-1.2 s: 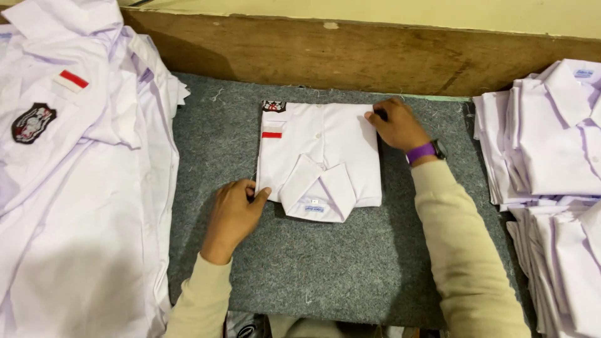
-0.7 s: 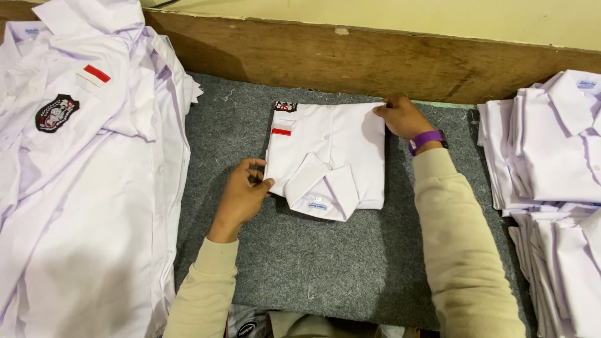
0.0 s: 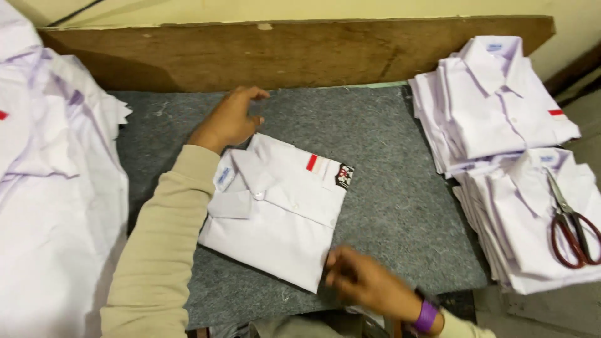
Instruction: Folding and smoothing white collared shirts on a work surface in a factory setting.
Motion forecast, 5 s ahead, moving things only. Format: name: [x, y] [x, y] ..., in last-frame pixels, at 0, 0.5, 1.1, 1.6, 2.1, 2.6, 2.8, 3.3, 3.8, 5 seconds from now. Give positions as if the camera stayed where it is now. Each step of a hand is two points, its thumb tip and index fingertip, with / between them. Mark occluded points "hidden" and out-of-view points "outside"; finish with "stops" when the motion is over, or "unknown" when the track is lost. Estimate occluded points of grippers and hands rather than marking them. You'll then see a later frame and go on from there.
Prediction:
left hand: [261, 120]/[268, 98] [344, 167]/[345, 164] [342, 164]/[342, 160] [338, 168]/[339, 165] [341, 158]/[343, 157] [342, 155]/[342, 159] [343, 154]/[334, 156] [324, 143]/[307, 153] [367, 230]/[357, 199] [219, 234]/[204, 219]
right hand: [332, 281]/[328, 270] [353, 173]/[350, 162] [349, 169]/[350, 166] [347, 173]/[343, 163] [347, 167]/[347, 159] [350, 161]/[342, 165] [351, 155]/[345, 164] [340, 161]/[348, 154] [338, 155]/[346, 160] [276, 142]/[277, 137]

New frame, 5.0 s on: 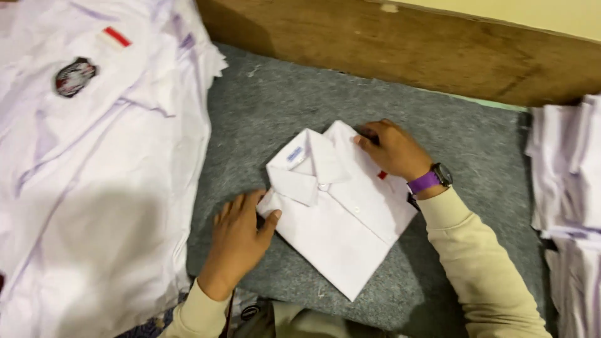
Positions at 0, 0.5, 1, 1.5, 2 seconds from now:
folded white collared shirt: [340, 207] [342, 210] [338, 192] stops
left hand: [276, 213]/[265, 192] [272, 176]/[272, 170] [285, 131]/[288, 131] stops
right hand: [357, 138]/[358, 133] [383, 165]/[386, 175] [397, 144]/[400, 140] [401, 145]/[400, 153] [405, 143]/[403, 152]

